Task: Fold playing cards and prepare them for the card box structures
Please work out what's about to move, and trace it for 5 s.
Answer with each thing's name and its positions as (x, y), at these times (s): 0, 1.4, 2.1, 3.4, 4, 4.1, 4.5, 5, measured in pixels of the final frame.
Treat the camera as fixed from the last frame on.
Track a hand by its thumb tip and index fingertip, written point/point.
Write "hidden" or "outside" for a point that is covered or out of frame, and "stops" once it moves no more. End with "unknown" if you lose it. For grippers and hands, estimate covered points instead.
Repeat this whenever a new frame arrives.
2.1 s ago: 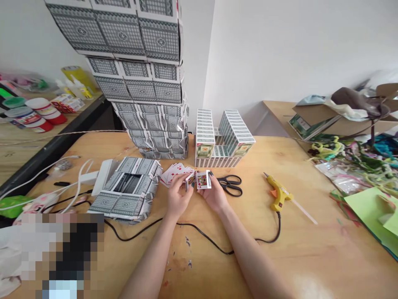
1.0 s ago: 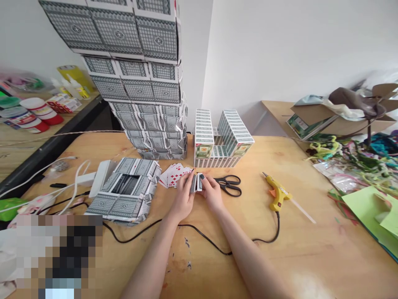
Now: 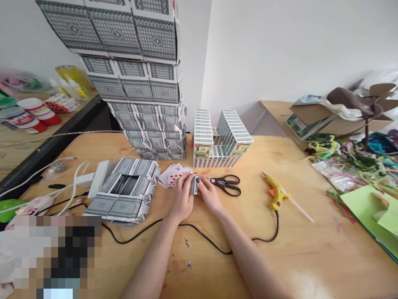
left hand: (190, 191)/(196, 175) (184, 184)/(188, 176) (191, 187)/(187, 172) (191, 191)/(195, 175) (187, 187)/(189, 171) stops
right hand: (198, 181)/(193, 179) (193, 192)/(204, 174) (199, 185)/(202, 170) (196, 185)/(199, 185) (195, 188)/(194, 180) stops

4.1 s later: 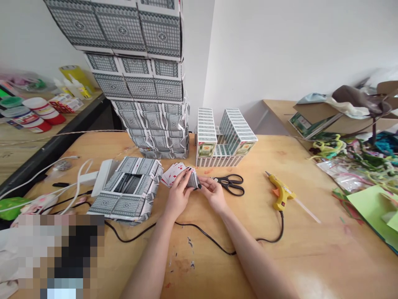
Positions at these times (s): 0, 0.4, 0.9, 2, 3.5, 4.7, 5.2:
folded playing card: (192, 179) (193, 180) (193, 179) (196, 190) hidden hidden hidden
folded face playing card: (195, 180) (196, 181) (195, 180) (198, 190) hidden hidden hidden
flat gray card box with square opening: (127, 189) (127, 189) (127, 189) (127, 189) (125, 185) (96, 173) (63, 167)
left hand: (190, 187)/(192, 170) (191, 187)/(192, 170) (191, 187)/(192, 170) (192, 184)/(192, 188) (151, 190)/(143, 168) (123, 160)/(96, 146) (76, 154)/(49, 138)
right hand: (199, 186)/(197, 179) (200, 186)/(198, 179) (199, 188)/(198, 179) (203, 183)/(199, 184) (223, 185)/(218, 182) (274, 200)/(287, 202) (270, 201)/(281, 201)

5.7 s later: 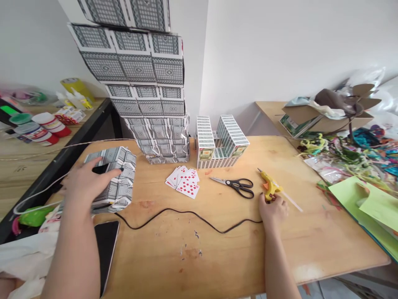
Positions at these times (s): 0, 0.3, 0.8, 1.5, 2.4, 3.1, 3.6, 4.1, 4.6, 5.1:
black-handled scissors: (234, 184) (234, 184) (234, 184) (231, 184) (182, 216) (213, 213) (170, 232) stops
fanned pile of playing cards: (182, 178) (182, 178) (182, 178) (182, 178) (182, 178) (188, 173) stops
left hand: (121, 165)/(100, 158) (129, 167)/(106, 158) unknown
right hand: (263, 195)/(273, 195) (262, 194)/(274, 194) (262, 194)/(274, 194) (242, 192)/(236, 185) (198, 218)/(192, 209) (226, 222)/(224, 209) (179, 239)/(169, 228) (172, 236)/(167, 226) (170, 237)/(165, 226) (171, 241)/(166, 223)

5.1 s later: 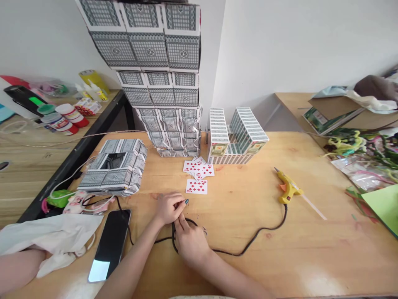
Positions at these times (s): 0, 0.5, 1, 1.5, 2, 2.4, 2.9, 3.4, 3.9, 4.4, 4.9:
black-handled scissors: (176, 227) (174, 227) (177, 225) (179, 223) (178, 226) (179, 225) (180, 226) (179, 225) (183, 220) (178, 225) (183, 222)
left hand: (185, 201)/(184, 208) (181, 203)/(182, 206) (188, 197)/(190, 201) (190, 202)/(189, 208) (186, 207)/(187, 211) (188, 206)/(190, 208) (187, 208)/(190, 209) (189, 208)/(191, 210) (194, 205)/(195, 208) (187, 208)/(189, 211) (194, 204)/(195, 208)
right hand: (179, 234)/(175, 216) (176, 238)/(170, 222) (180, 233)/(176, 215) (180, 236)/(176, 224) (180, 239)/(174, 232) (181, 236)/(175, 225) (182, 237)/(175, 227) (181, 237)/(176, 223) (185, 234)/(180, 217) (181, 236)/(174, 226) (184, 232)/(179, 217)

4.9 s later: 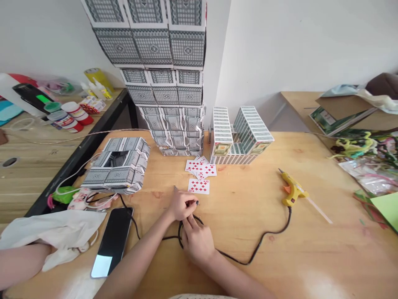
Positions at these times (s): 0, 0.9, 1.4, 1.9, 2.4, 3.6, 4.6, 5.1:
black-handled scissors: (185, 222) (185, 222) (189, 221) (189, 221) (198, 217) (190, 221) (192, 219) (191, 222)
left hand: (195, 204)/(196, 208) (197, 205)/(198, 208) (196, 207)/(197, 210) (197, 207)/(199, 210) (208, 203)/(206, 208) (198, 206)/(196, 210) (203, 202)/(197, 209) (199, 205)/(194, 210)
right hand: (185, 231)/(181, 217) (187, 232)/(182, 217) (193, 230)/(187, 223) (192, 233)/(189, 225) (198, 227)/(195, 216) (194, 230)/(189, 223) stops

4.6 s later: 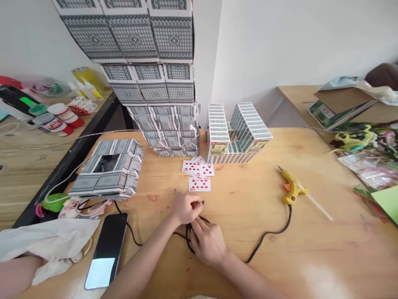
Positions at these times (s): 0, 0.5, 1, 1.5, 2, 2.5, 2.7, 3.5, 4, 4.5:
black-handled scissors: (190, 223) (189, 226) (189, 226) (189, 225) (191, 224) (190, 225) (192, 220) (192, 225) (187, 225) (196, 212)
left hand: (200, 204)/(195, 211) (196, 207)/(191, 213) (198, 205)/(192, 212) (197, 207)/(192, 213) (199, 204)/(194, 212) (198, 206)/(194, 213) (200, 201)/(196, 208) (200, 205)/(195, 211) (193, 203)/(188, 212) (203, 193)/(198, 200)
right hand: (193, 233)/(188, 222) (191, 235)/(185, 225) (192, 237)/(186, 224) (192, 234)/(186, 225) (193, 235)/(187, 223) (194, 234)/(188, 225) (196, 229)/(189, 216) (197, 232)/(189, 221) (191, 234)/(183, 223) (198, 221)/(194, 211)

